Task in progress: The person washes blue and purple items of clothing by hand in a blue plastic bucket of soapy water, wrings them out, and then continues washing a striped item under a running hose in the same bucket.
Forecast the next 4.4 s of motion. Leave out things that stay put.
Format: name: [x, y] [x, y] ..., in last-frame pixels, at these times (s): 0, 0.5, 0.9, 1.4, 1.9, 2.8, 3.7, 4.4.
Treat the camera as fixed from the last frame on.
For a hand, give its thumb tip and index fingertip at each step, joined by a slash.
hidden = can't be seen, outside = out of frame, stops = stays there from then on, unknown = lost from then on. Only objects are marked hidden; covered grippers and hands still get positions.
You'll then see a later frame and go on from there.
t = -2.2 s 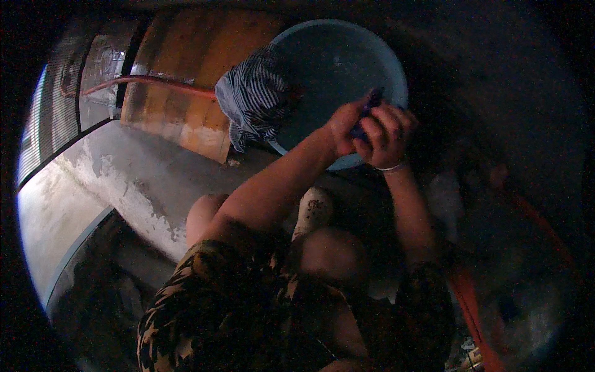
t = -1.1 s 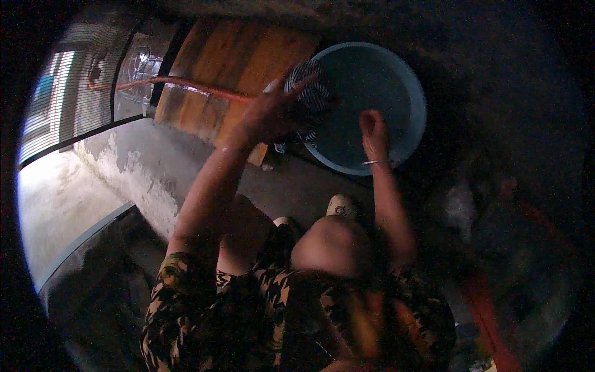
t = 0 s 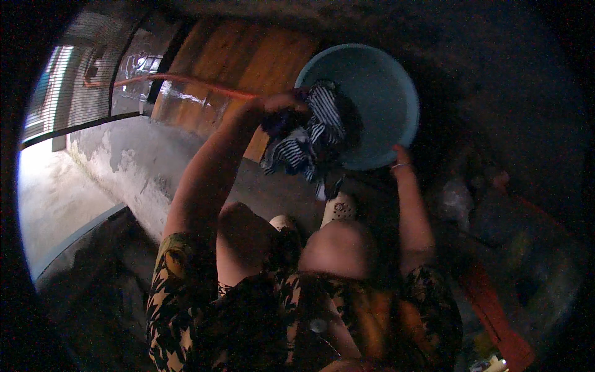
blue plastic basin: [355, 107] [367, 106] [399, 113] [426, 115] [369, 110] [361, 112] stops
small purple garment: [279, 121] [257, 131] [259, 142] [273, 141] [278, 139] [303, 144] [297, 73] [278, 79]
blue and striped garment: [309, 135] [299, 130] [300, 140] [304, 145] [310, 140] [386, 131] [380, 113] [354, 97]
left hand: [307, 111]/[314, 102] [280, 120]/[291, 101] [287, 135]/[298, 98] [296, 135]/[308, 103] [297, 131]/[311, 102] [323, 146]/[321, 108] [304, 87]/[301, 73] [341, 110]/[344, 107]
right hand: [393, 144]/[395, 144] [415, 130]/[422, 124] [444, 123]/[451, 113] [449, 147]/[449, 136] [420, 145]/[433, 135] [407, 128]/[404, 122] [373, 122]/[379, 107] [387, 102]/[401, 96]

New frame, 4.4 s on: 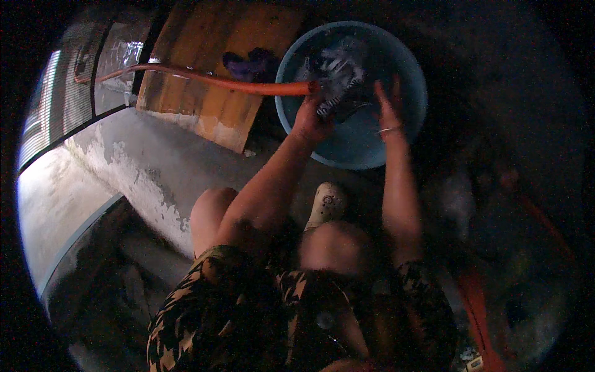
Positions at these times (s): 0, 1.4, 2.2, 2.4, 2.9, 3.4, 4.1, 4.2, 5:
blue and striped garment: [337, 76] [336, 105] [331, 97] [326, 92] [317, 104] [339, 86] [326, 86] [324, 86] [308, 117]
left hand: [323, 91]/[327, 87] [314, 86]/[320, 89] [329, 101]/[330, 93] [320, 90]/[324, 88] [316, 93]/[329, 99] [340, 83]/[343, 85] [316, 86]/[326, 86] [324, 89]/[331, 89] [306, 89]/[317, 94]
right hand: [377, 82]/[395, 74] [352, 85]/[361, 72] [332, 89]/[341, 81] [346, 79]/[346, 73] [306, 144]/[309, 130] [363, 77]/[368, 76] [320, 93]/[329, 88] [319, 101]/[332, 92] [299, 126]/[301, 107]

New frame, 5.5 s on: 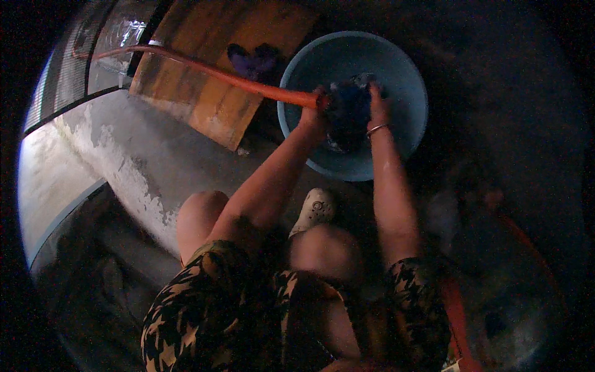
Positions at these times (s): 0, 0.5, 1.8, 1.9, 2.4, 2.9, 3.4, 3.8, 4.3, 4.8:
blue and striped garment: [349, 110] [354, 113] [342, 107] [352, 105] [352, 112] [343, 113] [334, 114] [338, 108] [332, 123] [338, 115]
left hand: [326, 95]/[330, 98] [342, 98]/[340, 99] [335, 99]/[328, 97] [340, 92]/[338, 96] [337, 94]/[343, 95] [331, 85]/[347, 93] [324, 83]/[340, 84] [329, 92]/[335, 89] [306, 80]/[336, 94] [331, 95]/[339, 100]
right hand: [372, 82]/[373, 87] [372, 113]/[385, 104] [355, 84]/[349, 84] [364, 85]/[368, 83] [351, 101]/[359, 83] [343, 127]/[354, 108] [335, 140]/[333, 124] [335, 94]/[342, 92] [326, 144]/[330, 115] [332, 105]/[341, 96]

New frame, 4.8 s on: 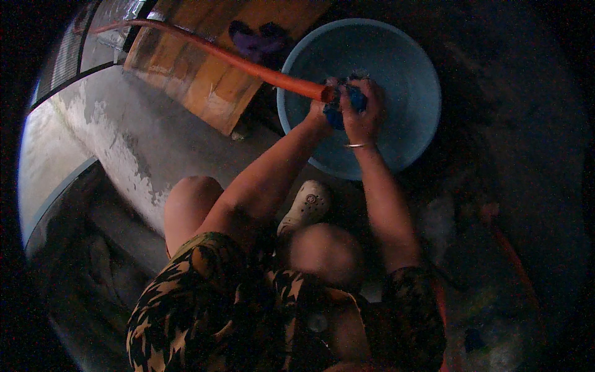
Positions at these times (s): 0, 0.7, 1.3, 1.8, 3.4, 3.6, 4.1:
small purple garment: [259, 42] [259, 42] [313, 22] [357, 87] [359, 85] [366, 94] [356, 90]
blue and striped garment: [345, 101] [407, 145] [402, 166] [392, 158] [231, 33] [293, 74] [294, 73]
left hand: [340, 80]/[347, 86] [314, 86]/[319, 66] [339, 63]/[356, 37] [391, 158]/[384, 121] [216, 40]/[210, 19] [274, 101]/[297, 56] [294, 108]/[304, 60]
right hand: [340, 90]/[351, 82] [442, 145]/[428, 128] [435, 177]/[431, 161] [424, 181]/[421, 152] [358, 106]/[360, 86] [356, 107]/[364, 88] [350, 100]/[350, 80]

